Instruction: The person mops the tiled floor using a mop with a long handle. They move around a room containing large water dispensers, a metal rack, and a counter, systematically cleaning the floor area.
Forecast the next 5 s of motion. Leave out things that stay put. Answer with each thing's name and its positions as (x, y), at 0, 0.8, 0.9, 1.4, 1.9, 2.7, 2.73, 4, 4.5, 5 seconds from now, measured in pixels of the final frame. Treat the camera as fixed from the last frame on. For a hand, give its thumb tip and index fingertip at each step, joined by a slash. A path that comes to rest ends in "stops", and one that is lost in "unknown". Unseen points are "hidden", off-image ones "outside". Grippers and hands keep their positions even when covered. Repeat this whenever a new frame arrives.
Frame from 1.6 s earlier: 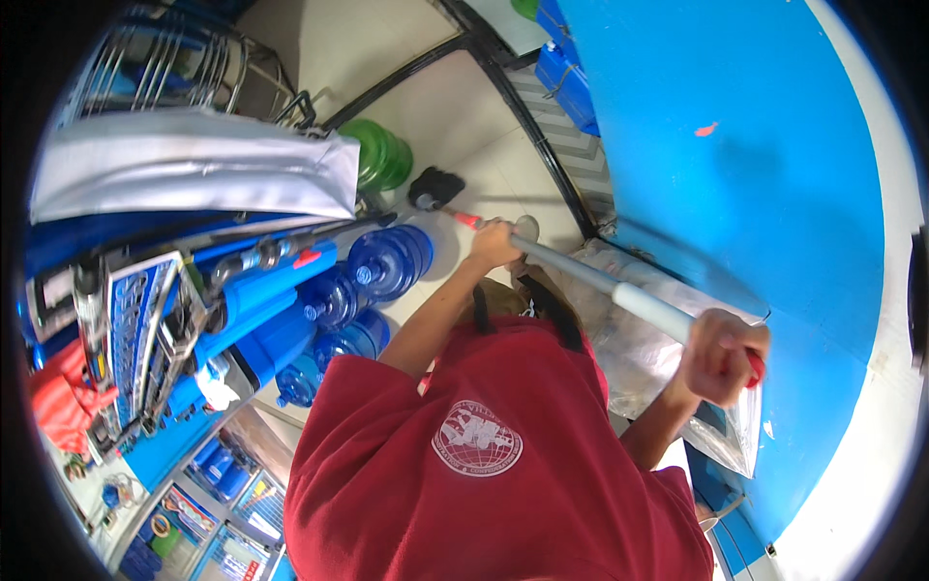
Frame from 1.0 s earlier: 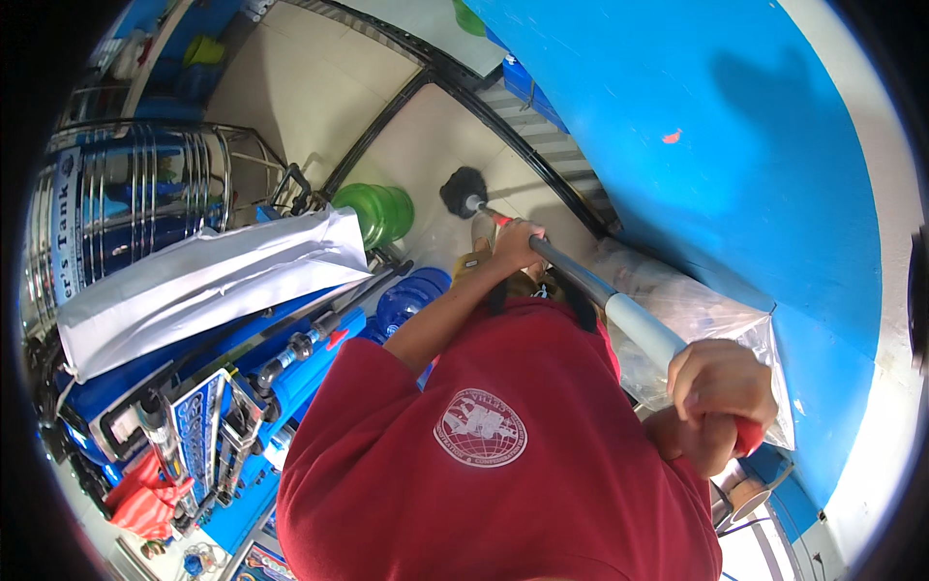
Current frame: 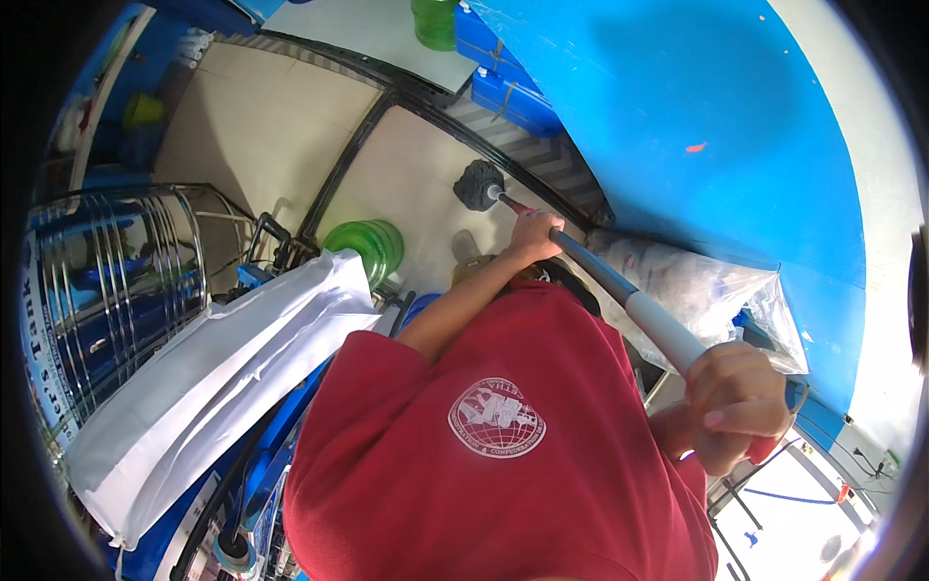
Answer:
long-handled mop with gray and red pole: (566, 244) (512, 236) (511, 229) (478, 125) (429, 146) (338, 82) (336, 78) (318, 3) outside outside
left hand: (562, 239)/(551, 237) (522, 243)/(509, 245) (518, 238)/(504, 240) (463, 150)/(460, 145) (418, 176)/(412, 169) (403, 106)/(398, 115) (406, 101)/(400, 109) (310, 17)/(313, 18) outside outside
right hand: (723, 414)/(708, 418) (691, 438)/(684, 441) (693, 436)/(696, 439) (663, 117)/(654, 128) (562, 63)/(567, 75) outside outside unknown

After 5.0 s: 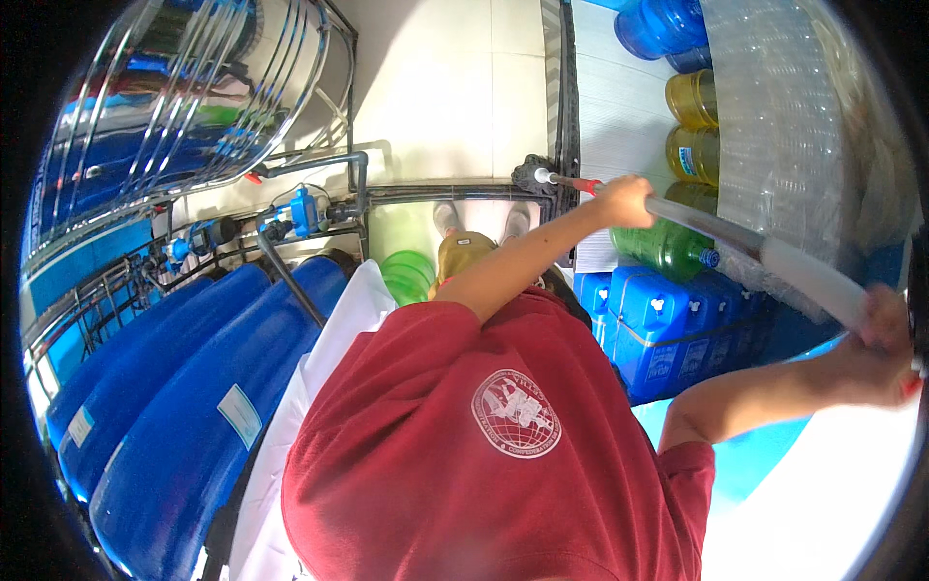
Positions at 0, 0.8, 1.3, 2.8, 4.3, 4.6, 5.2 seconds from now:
long-handled mop with gray and red pole: (659, 208) (584, 172) (497, 171) (521, 197) (564, 212) (589, 230) (459, 161)
left hand: (652, 218)/(650, 215) (578, 187)/(574, 181) (497, 180)/(496, 173) (529, 198)/(535, 187) (581, 207)/(588, 198) (595, 228)/(599, 217) (464, 172)/(466, 160)

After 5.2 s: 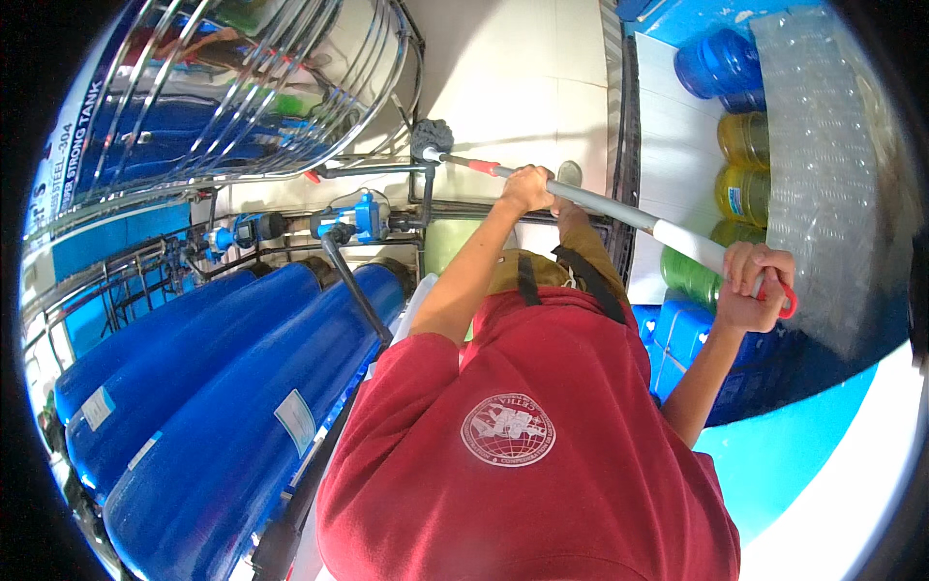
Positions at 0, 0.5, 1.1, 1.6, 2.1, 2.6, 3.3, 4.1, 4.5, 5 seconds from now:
long-handled mop with gray and red pole: (565, 192) (662, 120) (735, 92) (690, 74) (678, 63) (704, 79) (563, 3) outside outside outside
left hand: (550, 199)/(550, 187) (637, 164)/(634, 152) (714, 137)/(713, 135) (660, 112)/(655, 111) (634, 109)/(635, 104) (677, 130)/(680, 131) (545, 56)/(544, 58) (655, 72)/(652, 66) (629, 25)/(623, 26) outside
right hand: (773, 276)/(763, 264) (870, 190)/(869, 185) unknown

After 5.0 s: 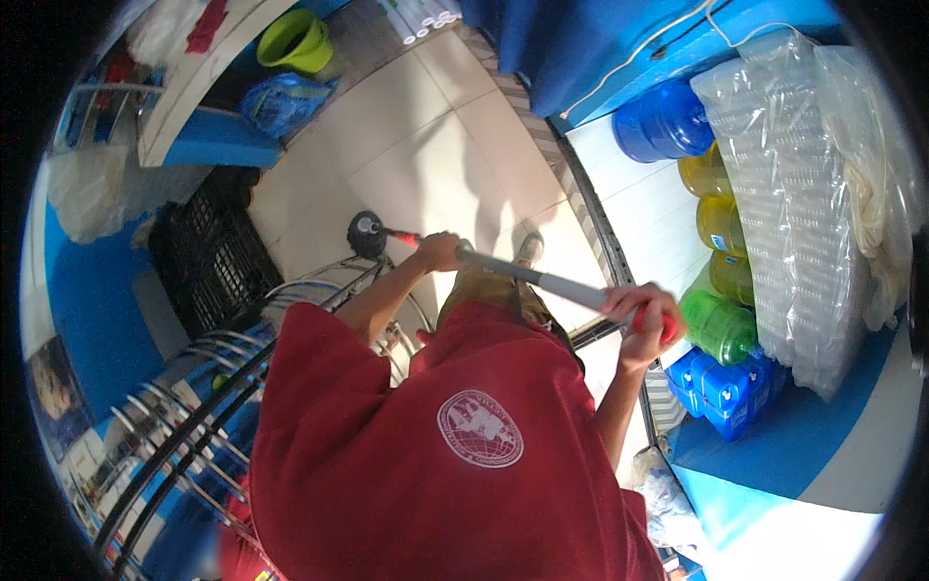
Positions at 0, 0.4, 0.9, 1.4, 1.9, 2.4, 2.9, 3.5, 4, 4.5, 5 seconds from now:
long-handled mop with gray and red pole: (472, 259) (563, 281) (609, 238) (627, 177) (514, 121) (326, 162) (260, 214) (399, 85) (499, 51) (417, 104) (296, 160)
left hand: (461, 259)/(459, 258) (541, 286)/(533, 278) (601, 231)/(588, 230) (628, 195)/(627, 192) (532, 142)/(530, 141) (354, 176)/(337, 174) (333, 206)/(309, 234) (479, 54)/(454, 36) (572, 67)/(570, 69) (491, 97)/(493, 96) (336, 165)/(333, 167)
right hand: (658, 303)/(636, 298) (737, 466)/(728, 443) (649, 451)/(661, 450) (880, 319)/(882, 280) (790, 43)/(772, 38) (374, 50)/(381, 43) (303, 157)/(295, 152) outside unknown

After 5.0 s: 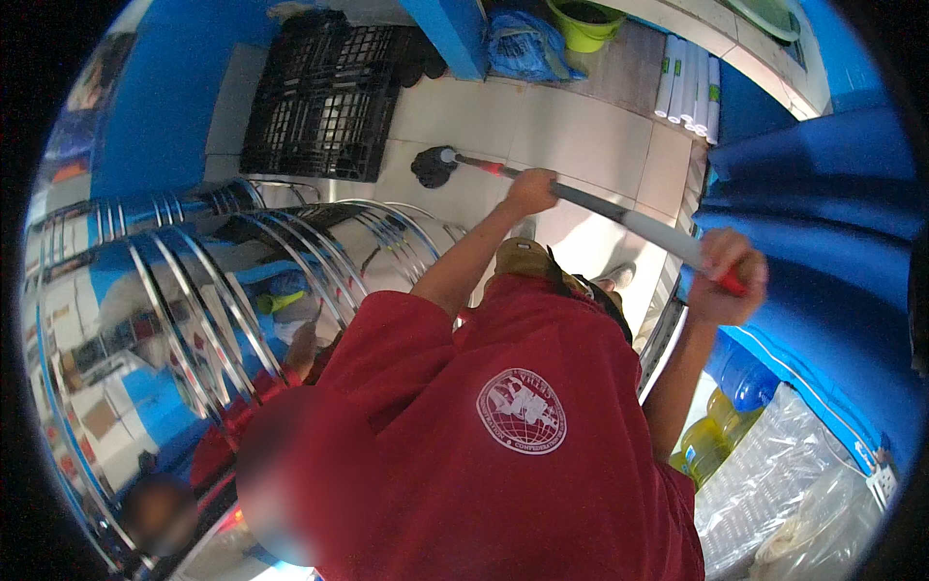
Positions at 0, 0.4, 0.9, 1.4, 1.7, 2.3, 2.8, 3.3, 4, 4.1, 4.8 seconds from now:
long-handled mop with gray and red pole: (562, 192) (569, 222) (750, 361) (771, 348) (753, 300) (604, 164) (542, 140) (724, 310) (731, 337) (732, 335) (681, 212)
left hand: (555, 192)/(548, 188) (497, 225)/(497, 191) (710, 352)/(725, 344) (731, 340)/(735, 339) (750, 352)/(744, 338) (598, 173)/(595, 170) (512, 193)/(487, 168) (706, 300)/(715, 279) (731, 387)/(729, 379) (733, 386)/(730, 377) (715, 259)/(701, 260)
right hand: (760, 271)/(727, 284) (641, 267)/(635, 283) (813, 503)/(799, 500) (803, 520)/(789, 513) (841, 522)/(832, 509) (797, 262)/(777, 233) (694, 187)/(657, 184) (839, 482)/(829, 470) (794, 538)/(799, 521) (798, 535)/(803, 518) (838, 406)/(835, 391)

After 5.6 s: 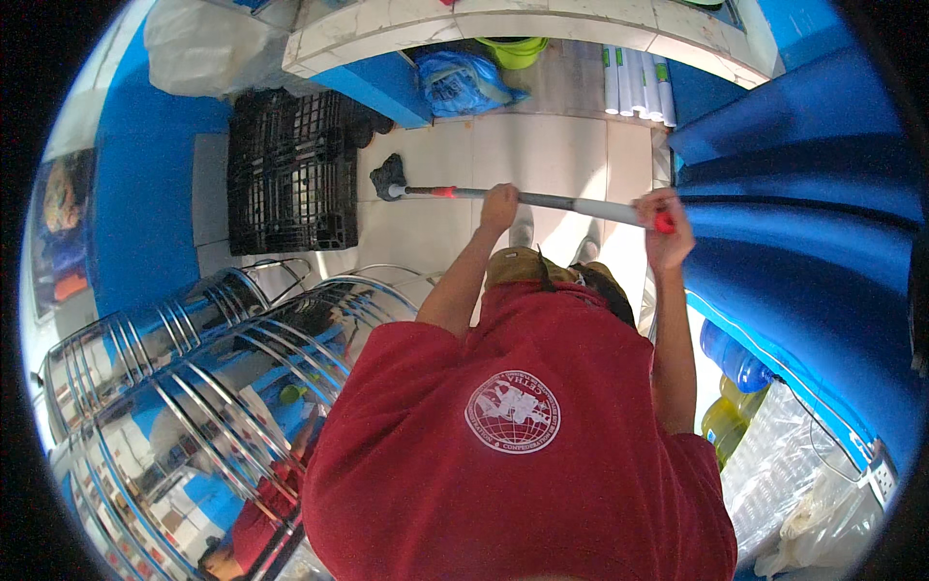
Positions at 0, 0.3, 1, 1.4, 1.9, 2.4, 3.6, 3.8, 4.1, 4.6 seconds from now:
long-handled mop with gray and red pole: (523, 198) (503, 211) (741, 374) (733, 346) (691, 299) (647, 202) (515, 239) (605, 325) (644, 393) (629, 292)
left hand: (514, 192)/(512, 192) (489, 199)/(488, 201) (750, 374)/(721, 370) (738, 383)/(721, 375) (722, 353)/(719, 344) (703, 232)/(702, 220) (569, 264)/(573, 228) (630, 358)/(639, 335) (632, 394)/(637, 387) (651, 328)/(655, 325)
right hand: (676, 202)/(649, 199) (623, 237)/(623, 256) (798, 528)/(784, 528) (767, 543)/(759, 532) (786, 538)/(775, 522) (896, 352)/(874, 354) (704, 318)/(691, 324) (746, 458)/(734, 459) outside/(693, 580) (816, 492)/(809, 472)

